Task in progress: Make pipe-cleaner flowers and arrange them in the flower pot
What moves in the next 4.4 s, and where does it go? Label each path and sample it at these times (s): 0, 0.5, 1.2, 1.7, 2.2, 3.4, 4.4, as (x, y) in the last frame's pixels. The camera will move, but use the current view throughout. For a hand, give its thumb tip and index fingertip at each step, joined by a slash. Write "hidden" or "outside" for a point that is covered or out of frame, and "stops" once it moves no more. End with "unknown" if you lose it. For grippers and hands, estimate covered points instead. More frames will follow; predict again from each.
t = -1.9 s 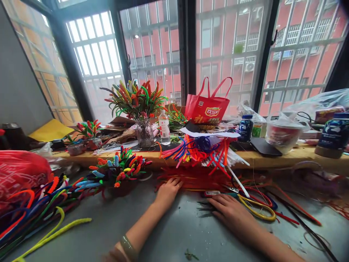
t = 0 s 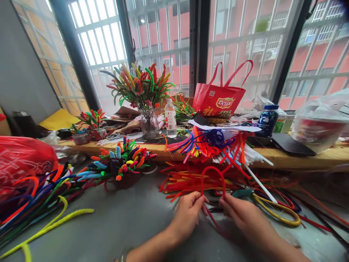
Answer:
red pipe cleaner: (206, 191) (200, 193) (200, 193) (193, 183) (208, 200) (209, 191) (239, 218)
left hand: (202, 192)/(206, 201) (208, 196)/(211, 200) (208, 196)/(210, 203) (198, 188)/(199, 187) (207, 206)/(209, 216) (187, 185)/(196, 179) (215, 161)/(217, 166)
right hand: (223, 199)/(222, 208) (217, 201)/(213, 207) (210, 212)/(215, 229) (235, 181)/(227, 187) (225, 210)/(222, 201) (220, 210)/(217, 188) (236, 198)/(229, 213)

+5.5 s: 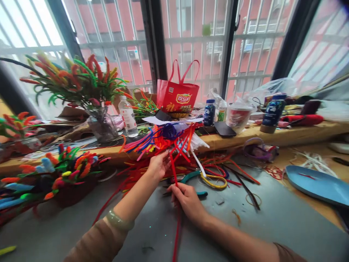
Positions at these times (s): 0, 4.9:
red pipe cleaner: (178, 200) (206, 191)
red pipe cleaner with hooked end: (108, 202) (104, 208)
left hand: (166, 148)/(168, 149) (126, 175)/(128, 176)
right hand: (171, 184)/(166, 193) (189, 170)/(190, 173)

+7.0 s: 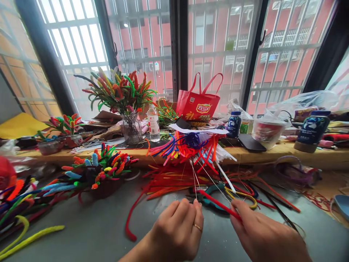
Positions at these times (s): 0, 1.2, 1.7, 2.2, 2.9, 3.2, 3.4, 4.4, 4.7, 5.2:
red pipe cleaner: hidden (233, 214) (215, 220) (167, 256) (204, 220) (217, 203) (212, 207) (207, 201) (205, 204) (203, 206)
thin metal wire: (195, 188) (186, 177) (182, 178) (178, 178) (202, 179) (212, 173) (211, 174) (205, 165) (208, 167) (209, 166)
left hand: (199, 214)/(201, 205) (192, 188)/(189, 192) outside (177, 195)/(175, 194) (189, 198)/(187, 195) (190, 198)/(188, 196) (193, 196)/(191, 195) (185, 181)/(192, 172) (184, 183)/(193, 172) (184, 184)/(193, 173)

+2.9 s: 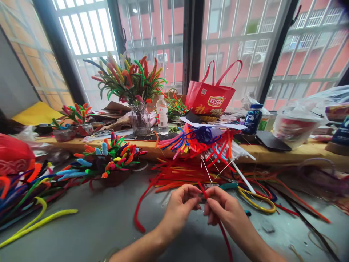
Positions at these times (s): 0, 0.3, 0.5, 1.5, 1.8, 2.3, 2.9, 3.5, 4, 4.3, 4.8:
red pipe cleaner: (219, 221) (235, 205) (230, 209) (225, 202) (224, 206) (221, 207) (220, 208) (221, 210) (235, 208) (239, 206) (213, 191)
thin metal wire: (217, 177) (230, 171) (228, 173) (223, 162) (227, 164) (228, 164) (228, 168) (231, 168) (230, 185) (230, 179) (231, 170)
left hand: (203, 196)/(200, 193) (203, 197)/(200, 194) (207, 195)/(204, 193) (199, 177)/(207, 169) (198, 180)/(209, 169) (199, 182)/(210, 170) (199, 184)/(207, 172) (198, 176)/(205, 177) (214, 202)/(214, 210) (210, 212)/(218, 221) (204, 182)/(205, 189)
right hand: (205, 196)/(203, 198) (215, 180)/(211, 184) (209, 184)/(207, 190) (209, 174)/(203, 171) (207, 177)/(199, 176) (207, 180)/(199, 175) (206, 184)/(197, 175) (206, 184)/(200, 186) (210, 200)/(215, 215) (217, 200)/(223, 212) (215, 197)/(209, 205)

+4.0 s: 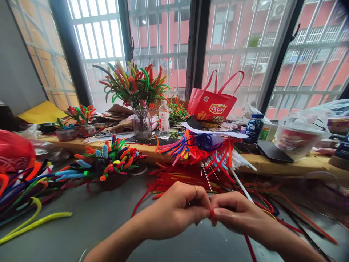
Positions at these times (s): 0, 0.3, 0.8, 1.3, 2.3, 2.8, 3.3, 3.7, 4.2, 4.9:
red pipe cleaner: (234, 222) (238, 219) (211, 201) (217, 213) (213, 208) (214, 205) (211, 213) (208, 202) (211, 207) (209, 204)
thin metal wire: (229, 196) (230, 190) (231, 180) (229, 184) (226, 193) (217, 194) (218, 200) (223, 186) (210, 193) (209, 192)
left hand: (212, 213)/(212, 222) (208, 224)/(216, 235) (203, 191)/(204, 199) (201, 210)/(206, 219) (200, 194)/(203, 202) (200, 204)/(205, 216) (204, 222)/(210, 233) (197, 189)/(197, 197) (196, 206)/(200, 216) (194, 203)/(196, 213)
right hand: (208, 211)/(213, 227) (215, 212)/(221, 225) (213, 208)/(207, 216) (215, 212)/(222, 231) (213, 211)/(211, 227) (212, 205)/(207, 217) (208, 205)/(208, 220) (211, 206)/(208, 220) (212, 204)/(212, 218) (213, 203)/(210, 214)

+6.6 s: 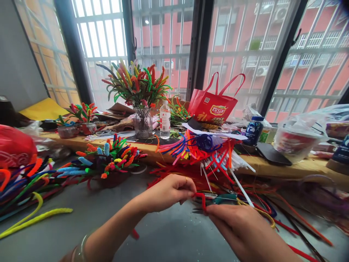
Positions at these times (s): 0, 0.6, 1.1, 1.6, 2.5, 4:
red pipe cleaner: (204, 205) (209, 208) (207, 208) (203, 206) (203, 199) (213, 207)
thin metal wire: (221, 198) (217, 206) (222, 214) (215, 204) (213, 195) (220, 192)
left hand: (196, 196)/(195, 201) (192, 202)/(194, 209) (193, 211)/(195, 216) (189, 195)/(191, 203) (199, 186)/(200, 193) (199, 191)/(199, 199)
right hand: (209, 216)/(206, 230) (218, 217)/(208, 220) (208, 205)/(202, 212) (216, 214)/(204, 214) (208, 210)/(200, 214) (218, 214)/(227, 238)

